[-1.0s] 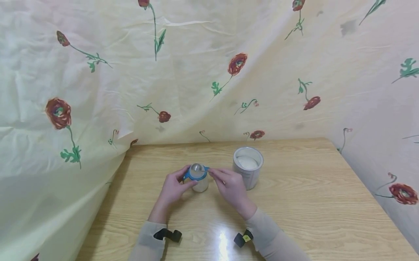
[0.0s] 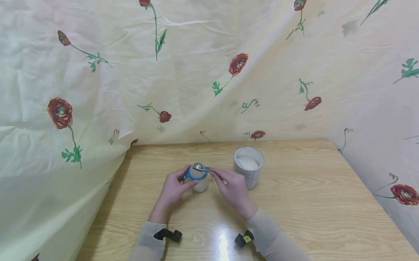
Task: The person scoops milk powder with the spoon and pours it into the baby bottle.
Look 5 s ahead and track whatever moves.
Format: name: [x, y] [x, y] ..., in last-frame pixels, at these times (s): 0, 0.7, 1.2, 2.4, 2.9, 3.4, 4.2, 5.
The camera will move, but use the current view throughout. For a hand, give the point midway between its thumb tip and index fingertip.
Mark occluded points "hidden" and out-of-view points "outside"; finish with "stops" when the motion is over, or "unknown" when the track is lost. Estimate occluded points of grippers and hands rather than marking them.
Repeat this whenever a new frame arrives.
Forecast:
metal measuring spoon: [206, 170] [206, 170] [206, 170] [211, 162] [231, 154] [259, 150] [255, 155] [251, 160]
right hand: [218, 172] [217, 174] [217, 173] [228, 163] [250, 156] [279, 151] [268, 160] [262, 162]

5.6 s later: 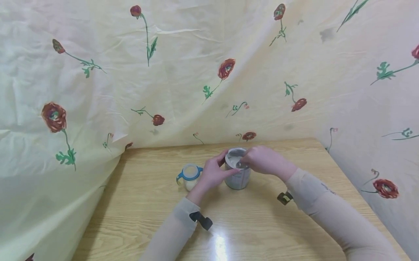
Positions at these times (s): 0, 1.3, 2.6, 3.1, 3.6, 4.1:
metal measuring spoon: [241, 163] [245, 158] [251, 156] stops
right hand: [251, 165] [259, 151] [271, 154] stops

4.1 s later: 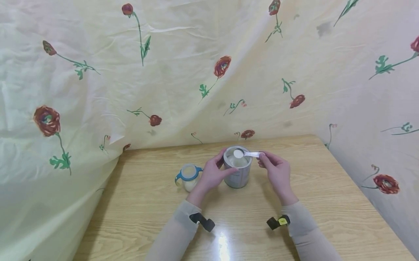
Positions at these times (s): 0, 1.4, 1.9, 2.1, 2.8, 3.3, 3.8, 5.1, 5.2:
metal measuring spoon: [248, 154] [248, 153] [247, 153] [245, 153] [235, 152] [222, 154] [203, 163] [196, 171] [196, 170]
left hand: [239, 157] [237, 157] [236, 157] [230, 155] [193, 162] [193, 171] stops
right hand: [267, 153] [267, 153] [264, 153] [263, 153] [255, 153] [242, 155] [223, 163] [210, 172] [210, 172]

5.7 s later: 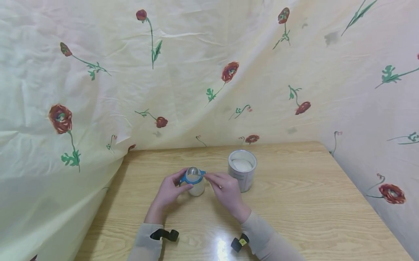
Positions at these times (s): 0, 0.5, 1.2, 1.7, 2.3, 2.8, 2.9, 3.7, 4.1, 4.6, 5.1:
metal measuring spoon: [200, 174] [201, 173] [200, 175] [201, 175] [201, 174] [203, 171] [205, 169] [238, 151] [252, 153] [254, 161] [250, 161]
left hand: [198, 176] [198, 175] [199, 175] [198, 176] [198, 175] [198, 175] [198, 174] [210, 160] [229, 163] [241, 164] [243, 162]
right hand: [213, 178] [213, 178] [212, 179] [213, 179] [212, 178] [217, 172] [220, 170] [258, 152] [270, 154] [266, 161] [262, 165]

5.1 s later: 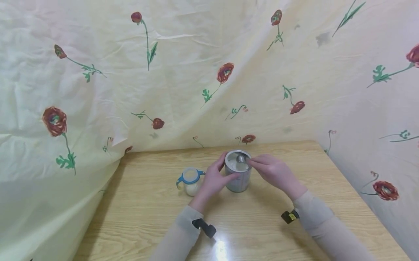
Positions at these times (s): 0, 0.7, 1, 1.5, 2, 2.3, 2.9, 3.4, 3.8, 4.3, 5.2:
metal measuring spoon: [247, 160] [243, 163] [243, 165] [243, 168] [242, 168] [244, 168] [247, 161] [254, 158] stops
right hand: [258, 164] [256, 166] [255, 165] [254, 169] [249, 168] [249, 165] [259, 155] [272, 156] stops

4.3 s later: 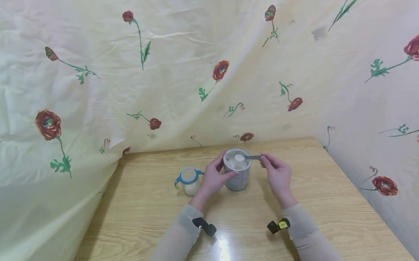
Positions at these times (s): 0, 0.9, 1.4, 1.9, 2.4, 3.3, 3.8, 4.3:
metal measuring spoon: [249, 157] [249, 158] [249, 158] [248, 157] [247, 157] [247, 155] [238, 154] [229, 155]
left hand: [239, 160] [238, 161] [239, 160] [238, 160] [238, 160] [230, 158] [205, 158] [189, 167]
right hand: [269, 155] [268, 156] [268, 156] [267, 156] [265, 156] [266, 155] [258, 155] [249, 156]

